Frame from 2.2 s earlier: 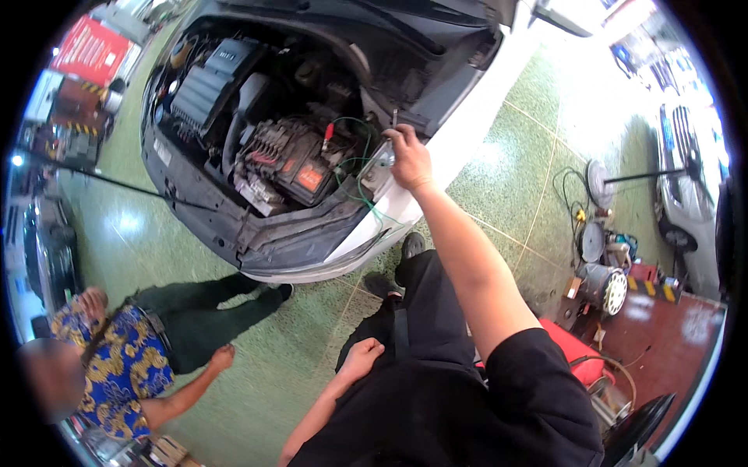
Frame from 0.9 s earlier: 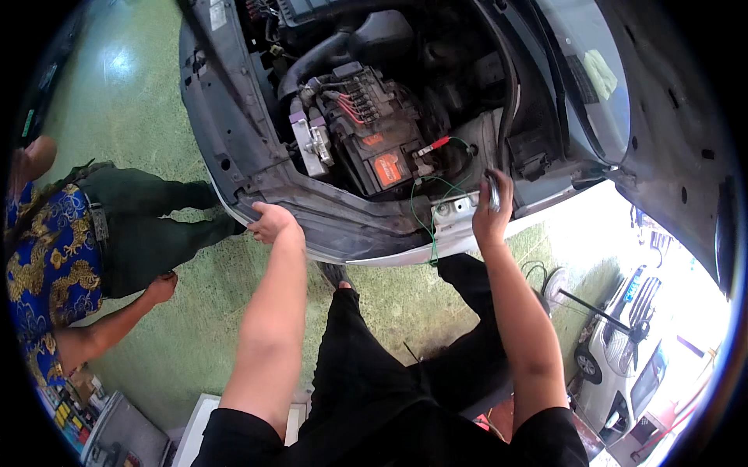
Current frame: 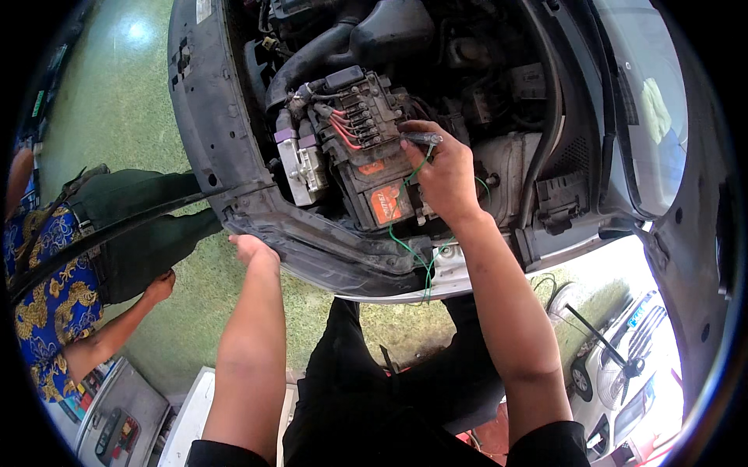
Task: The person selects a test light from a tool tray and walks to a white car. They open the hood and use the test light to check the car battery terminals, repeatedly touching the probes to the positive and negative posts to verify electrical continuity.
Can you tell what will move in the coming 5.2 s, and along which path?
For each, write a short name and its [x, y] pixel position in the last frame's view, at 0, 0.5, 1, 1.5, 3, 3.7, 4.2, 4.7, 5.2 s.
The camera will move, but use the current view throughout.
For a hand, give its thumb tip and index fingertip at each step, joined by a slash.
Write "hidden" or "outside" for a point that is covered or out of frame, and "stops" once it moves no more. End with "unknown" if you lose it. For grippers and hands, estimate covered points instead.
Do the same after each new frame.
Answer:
test light with green wire: [421, 138] [414, 139] [417, 134] [410, 126] [401, 118] [398, 114] [397, 106] [411, 100] [408, 102]
right hand: [404, 145]/[406, 127] [398, 148]/[397, 132] [399, 140]/[401, 130] [390, 134]/[393, 124] [384, 121]/[383, 104] [385, 122]/[382, 106] [380, 110]/[384, 94] [396, 100]/[400, 87] [396, 103]/[397, 92]

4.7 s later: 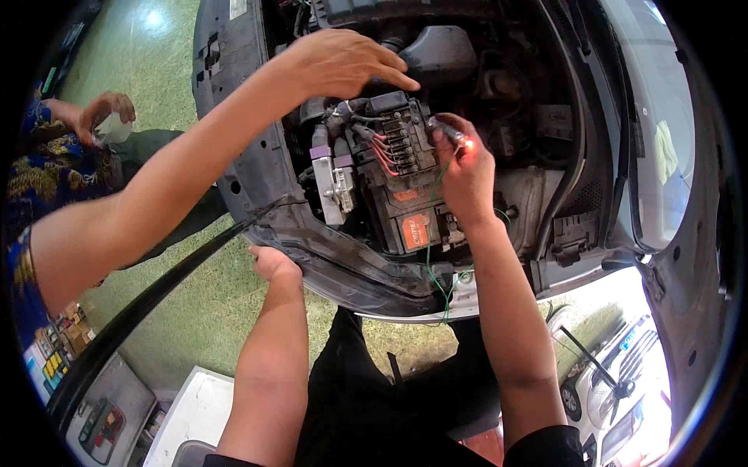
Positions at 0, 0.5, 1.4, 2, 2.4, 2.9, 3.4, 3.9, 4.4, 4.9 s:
test light with green wire: [450, 133] [445, 134] [456, 133] [460, 131] [456, 136] [460, 153] [462, 156] [484, 177] [481, 234] [472, 146]
left hand: [249, 247]/[267, 257] [246, 249]/[267, 255] [385, 255]/[390, 242] [352, 248]/[378, 242] [250, 254]/[270, 261] [285, 255]/[308, 256] [382, 205]/[423, 208] [387, 200]/[422, 211] [384, 225]/[419, 235] [380, 222]/[417, 234]
right hand: [437, 132]/[439, 119] [435, 134]/[435, 122] [444, 134]/[446, 125] [446, 133]/[449, 125] [445, 139]/[448, 131] [449, 158]/[452, 150] [452, 164]/[454, 155] [470, 188]/[470, 174] [479, 245]/[472, 229] [461, 148]/[464, 132]

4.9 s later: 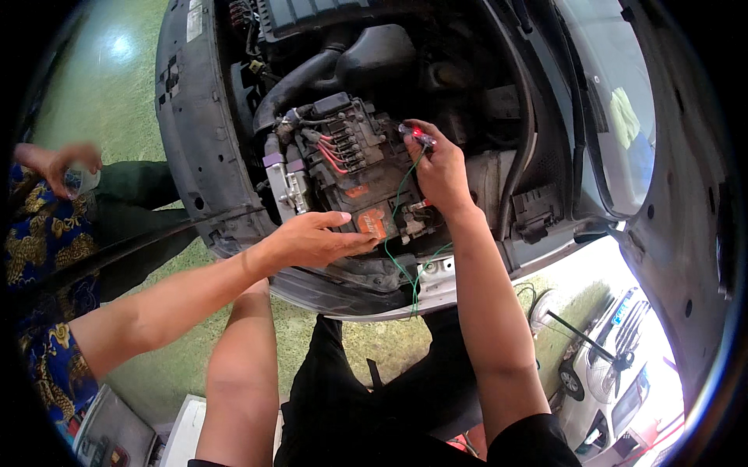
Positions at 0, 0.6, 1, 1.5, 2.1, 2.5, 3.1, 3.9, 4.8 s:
test light with green wire: [418, 135] [426, 125] [418, 120] [420, 124] [396, 129] [394, 142] [397, 145] [397, 144] [394, 139]
left hand: [337, 221]/[375, 230] [333, 213]/[369, 216] [356, 223]/[385, 219] [325, 181]/[342, 163] [217, 263]/[237, 273] [218, 263]/[238, 272] [359, 237]/[388, 226] [216, 263]/[237, 272] [217, 263]/[236, 272]
right hand: [407, 138]/[410, 123] [413, 123]/[414, 121] [409, 120]/[409, 119] [410, 122]/[412, 119] [385, 132]/[384, 122] [382, 147]/[384, 136] [385, 153]/[388, 143] [387, 151]/[384, 144] [383, 146]/[384, 139]

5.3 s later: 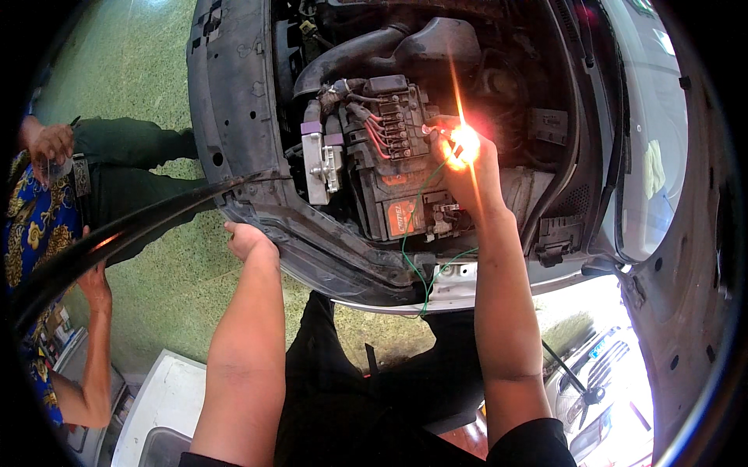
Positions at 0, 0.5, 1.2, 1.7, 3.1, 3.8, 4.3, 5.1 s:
test light with green wire: [444, 132] [439, 131] [434, 131] [445, 125] [449, 124] [448, 126] [456, 157] [472, 226]
right hand: [435, 137]/[431, 128] [430, 134]/[428, 125] [422, 135]/[420, 113] [434, 125]/[437, 108] [442, 126]/[440, 116] [444, 132]/[441, 119] [452, 159]/[450, 144] [465, 233]/[464, 216]

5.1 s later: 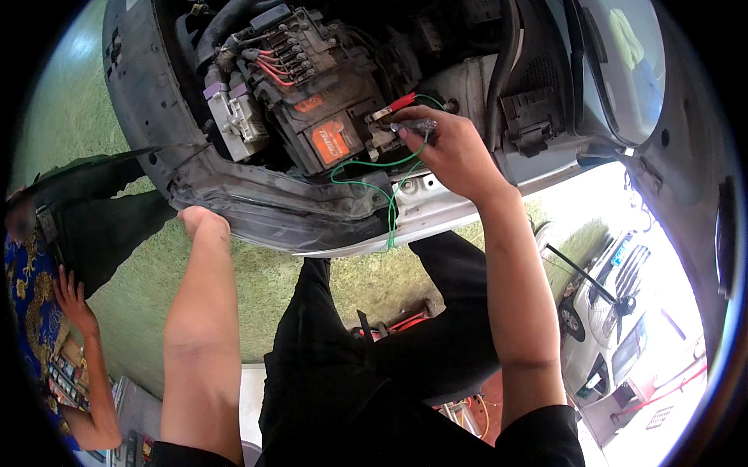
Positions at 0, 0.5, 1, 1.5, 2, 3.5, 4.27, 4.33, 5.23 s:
test light with green wire: [413, 125] [421, 127] [453, 133] [453, 139] [454, 134] [411, 151] [398, 42] [393, 38] [383, 33]
right hand: [405, 134]/[401, 117] [412, 137]/[411, 123] [443, 143]/[440, 129] [446, 150]/[440, 131] [443, 142]/[439, 128] [406, 161]/[400, 144] [384, 45]/[391, 32] [380, 41]/[386, 29] [368, 30]/[372, 27]

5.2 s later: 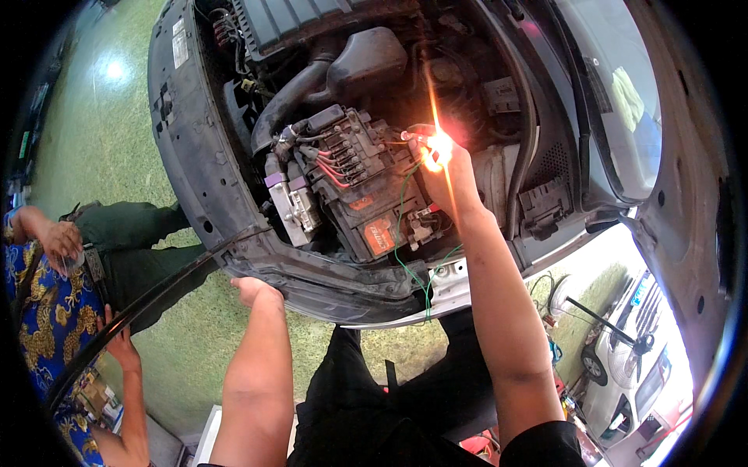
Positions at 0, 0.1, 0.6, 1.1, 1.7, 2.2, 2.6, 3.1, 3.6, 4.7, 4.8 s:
test light with green wire: [422, 140] [417, 139] [412, 143] [406, 138] [413, 146] [406, 139] [390, 143] [393, 140] [385, 142] stops
right hand: [410, 139]/[412, 132] [409, 140]/[411, 130] [403, 147]/[402, 138] [398, 143]/[399, 142] [400, 151]/[403, 143] [397, 147]/[399, 138] [389, 148]/[386, 133] [391, 147]/[388, 133] [376, 149]/[376, 132] [366, 151]/[366, 134] [367, 149]/[367, 135]

